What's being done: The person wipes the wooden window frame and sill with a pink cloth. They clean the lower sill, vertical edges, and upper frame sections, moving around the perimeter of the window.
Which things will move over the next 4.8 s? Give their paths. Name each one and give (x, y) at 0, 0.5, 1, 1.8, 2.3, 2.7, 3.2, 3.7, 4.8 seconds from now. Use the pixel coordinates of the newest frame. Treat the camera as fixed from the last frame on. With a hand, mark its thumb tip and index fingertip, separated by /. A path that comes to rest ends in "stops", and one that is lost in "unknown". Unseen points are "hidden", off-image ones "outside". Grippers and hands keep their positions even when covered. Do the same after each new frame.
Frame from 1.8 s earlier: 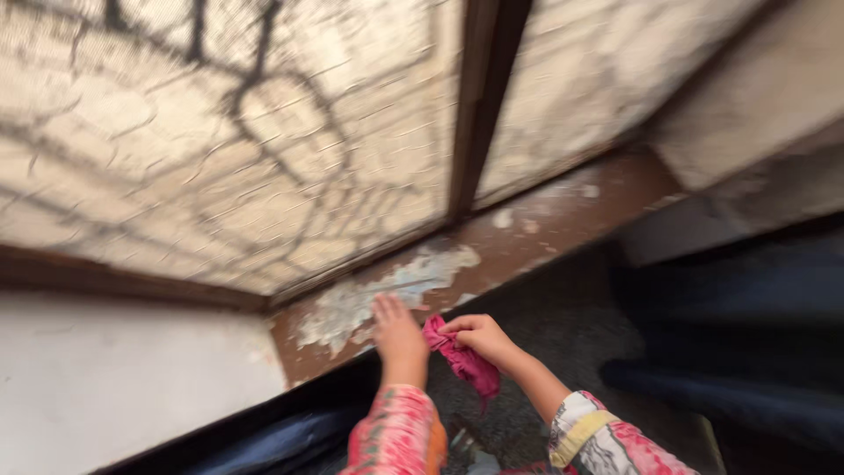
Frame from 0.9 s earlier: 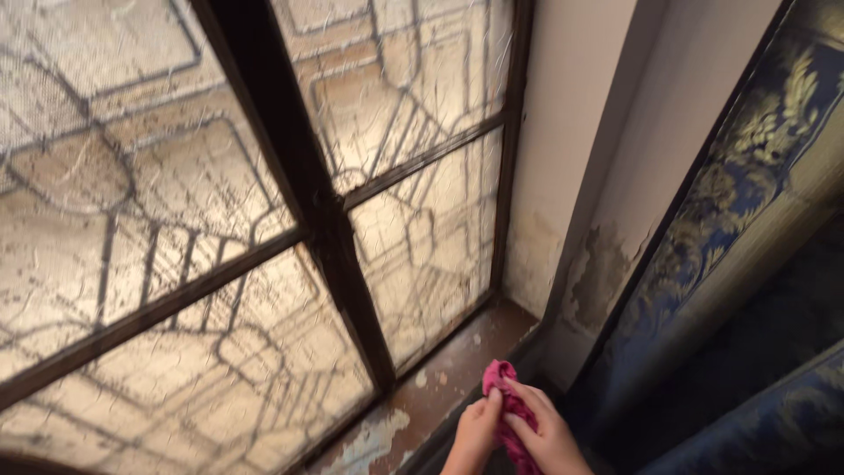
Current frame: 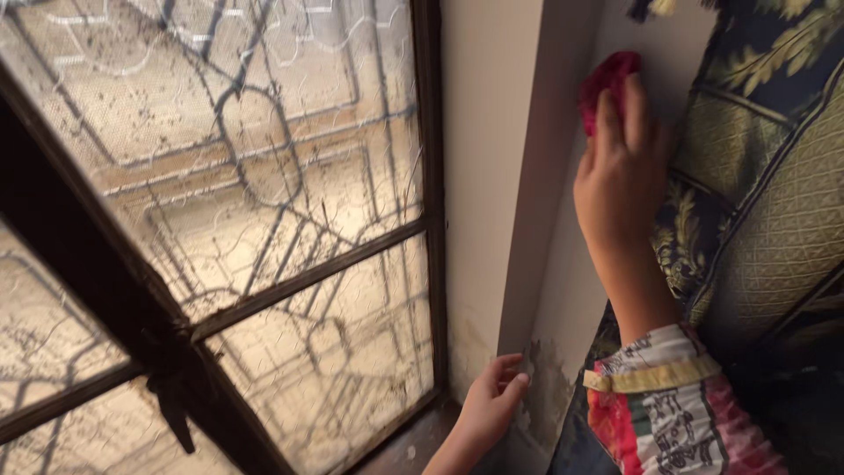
pink cloth: (608, 90) (551, 247) (584, 114) (536, 316) (529, 360) (532, 367) outside (546, 460) outside
left hand: (524, 377)/(520, 358) (527, 354)/(525, 337) (530, 349)/(528, 333) (502, 414)/(501, 402) (504, 428)/(502, 418) (489, 435)/(487, 426) (473, 424)/(469, 417) (506, 451)/(487, 426) outside/(319, 458)
right hand: (593, 147)/(601, 106) (553, 261)/(552, 236) (571, 171)/(574, 127) (534, 335)/(536, 314) (532, 380)/(535, 361) (534, 381)/(539, 362) (516, 442)/(513, 434) (548, 425)/(536, 428) outside/(356, 470)

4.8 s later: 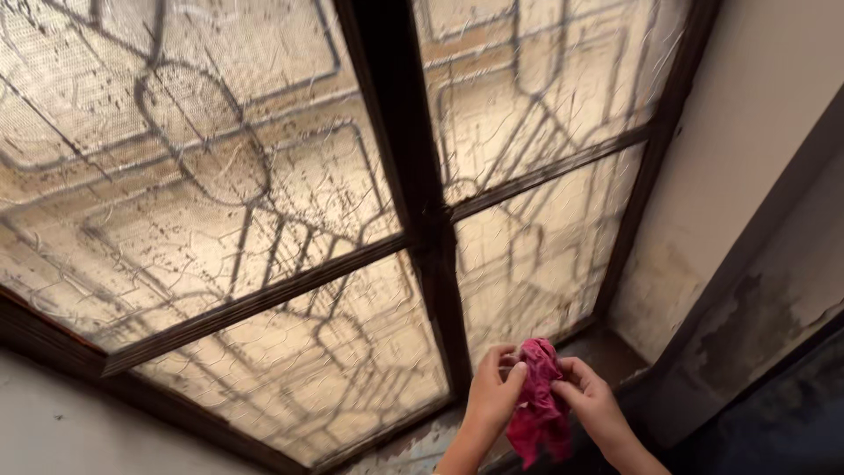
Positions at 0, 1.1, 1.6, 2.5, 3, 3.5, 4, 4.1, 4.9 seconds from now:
pink cloth: (538, 400) (523, 388) (609, 363) (590, 344) (623, 370) (619, 356) (613, 342) (599, 341) (540, 375)
left hand: (525, 367)/(516, 350) (520, 455)/(472, 416) (528, 433)/(474, 417) unknown
right hand: (554, 382)/(547, 367) (524, 408)/(517, 387) (599, 382)/(595, 366) (585, 362)/(588, 341) (618, 369)/(624, 356) (620, 364)/(622, 350) (607, 362)/(610, 340) (595, 364)/(597, 343) (553, 395)/(545, 381)

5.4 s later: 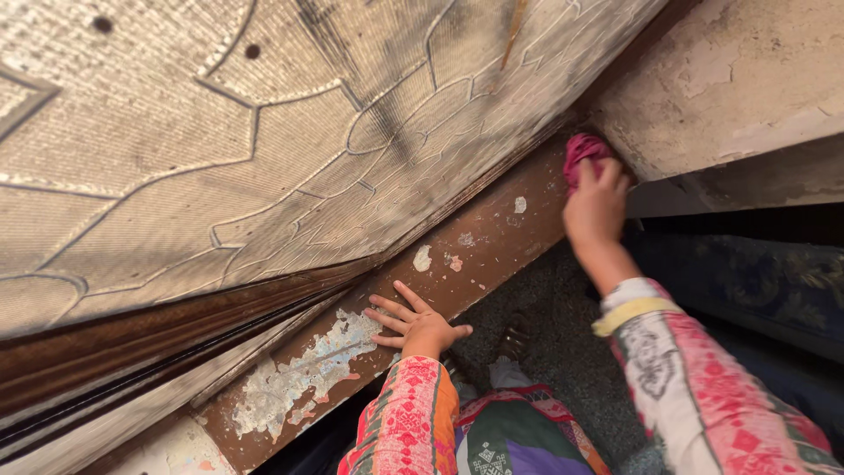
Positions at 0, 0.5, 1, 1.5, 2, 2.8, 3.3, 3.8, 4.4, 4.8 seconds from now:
pink cloth: (585, 160) (498, 228) (380, 376) (342, 335) (396, 305) (333, 474) outside hidden hidden hidden
left hand: (472, 329)/(391, 285) (468, 332)/(388, 284) (358, 386)/(333, 364) (310, 435)/(280, 410) (307, 443)/(282, 408) (306, 431)/(308, 404) outside unknown
right hand: (570, 191)/(574, 168) (517, 258)/(503, 241) (412, 380)/(386, 367) (365, 359)/(343, 338) (412, 332)/(393, 317) outside/(331, 466) unknown

